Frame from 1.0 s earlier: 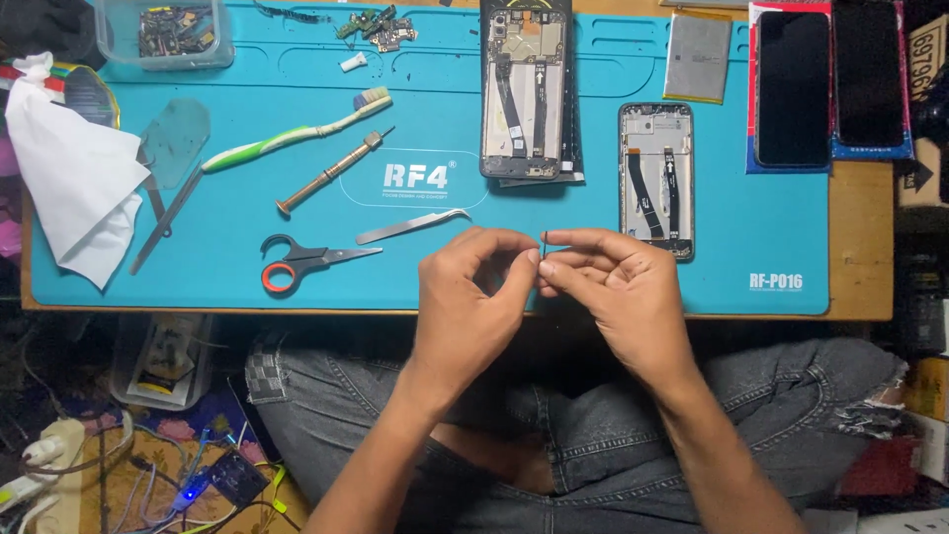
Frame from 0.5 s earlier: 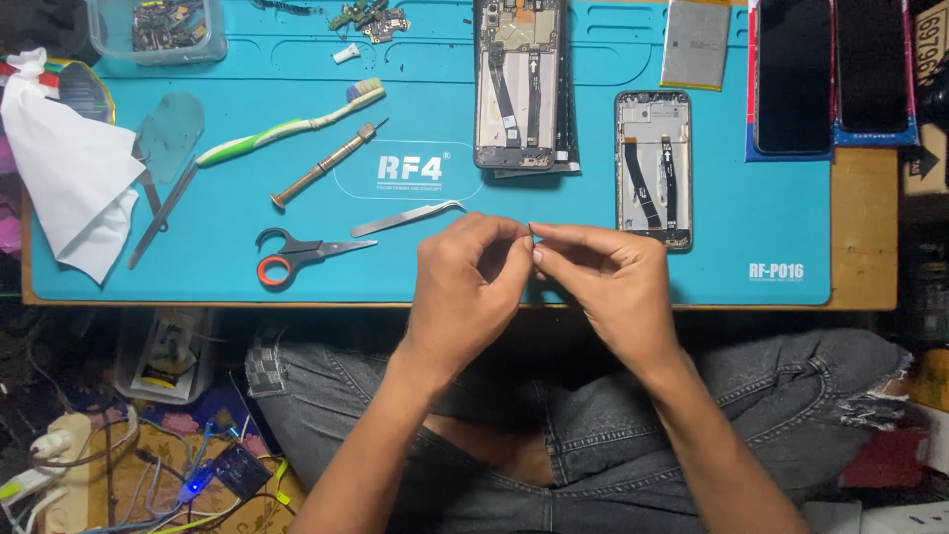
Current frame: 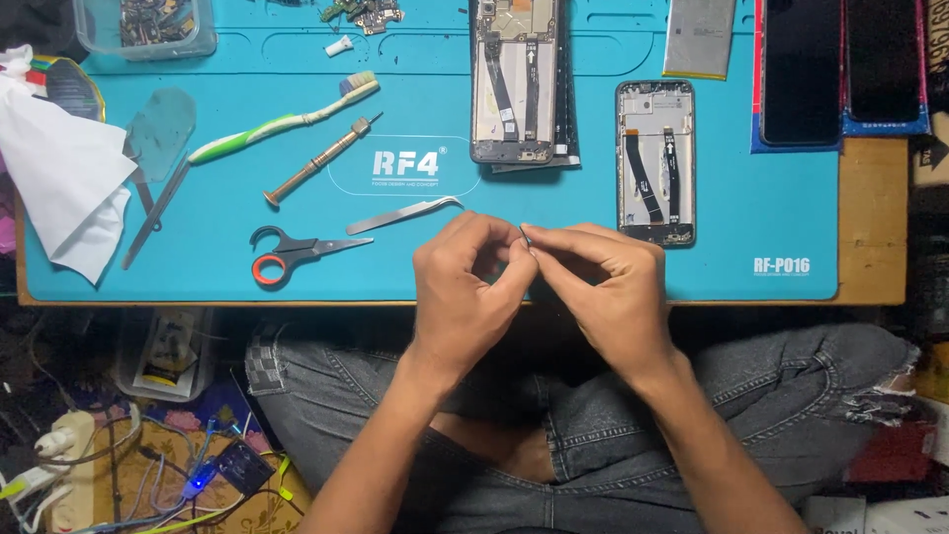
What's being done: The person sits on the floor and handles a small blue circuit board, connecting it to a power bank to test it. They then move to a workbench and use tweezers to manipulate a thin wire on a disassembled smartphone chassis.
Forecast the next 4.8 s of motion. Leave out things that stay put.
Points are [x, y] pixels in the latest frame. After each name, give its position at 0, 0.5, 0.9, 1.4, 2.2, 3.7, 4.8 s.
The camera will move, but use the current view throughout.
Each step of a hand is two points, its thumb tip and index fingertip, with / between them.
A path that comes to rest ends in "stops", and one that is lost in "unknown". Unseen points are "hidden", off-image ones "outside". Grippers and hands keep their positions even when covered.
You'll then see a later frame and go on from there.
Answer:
small thin dark wire strip: [526, 239] [515, 240] [496, 242] [491, 247] [492, 247] [491, 251] [495, 238]
left hand: [520, 242]/[522, 252] [496, 240]/[515, 230] [486, 246]/[495, 250] [484, 255]/[496, 254] [481, 257]/[497, 251] [480, 256]/[493, 256] [482, 243]/[491, 240]
right hand: [530, 247]/[521, 233] [523, 248]/[523, 235] [502, 241]/[500, 241] [500, 239]/[500, 245] [504, 240]/[499, 245] [501, 242]/[499, 249] [511, 230]/[509, 239]

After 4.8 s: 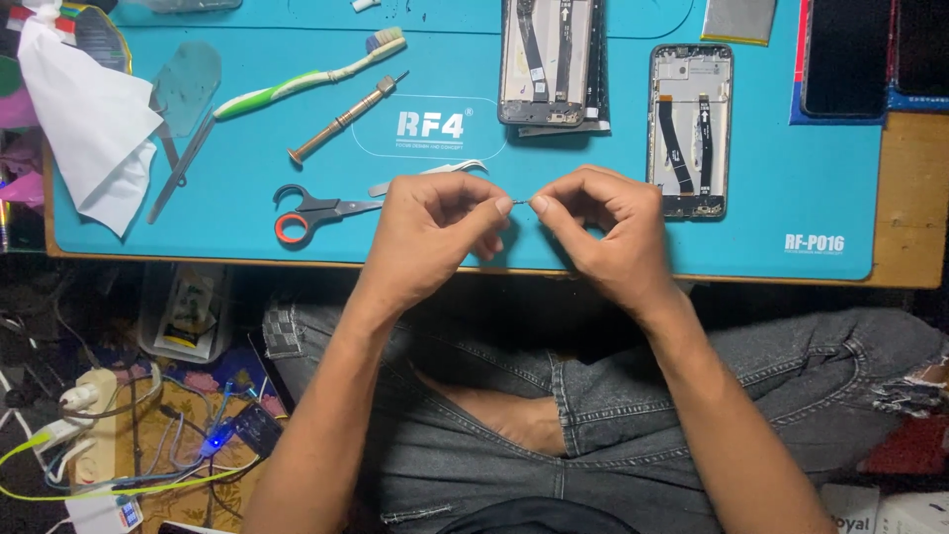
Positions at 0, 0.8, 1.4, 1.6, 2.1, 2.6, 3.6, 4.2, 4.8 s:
right hand: [536, 196]/[534, 205] [555, 188]/[541, 205] [539, 194]/[540, 197] [542, 191]/[542, 199] [538, 197]/[537, 206] [530, 200]/[527, 213] [523, 205]/[517, 216] [525, 203]/[515, 215] [540, 191]/[534, 206]

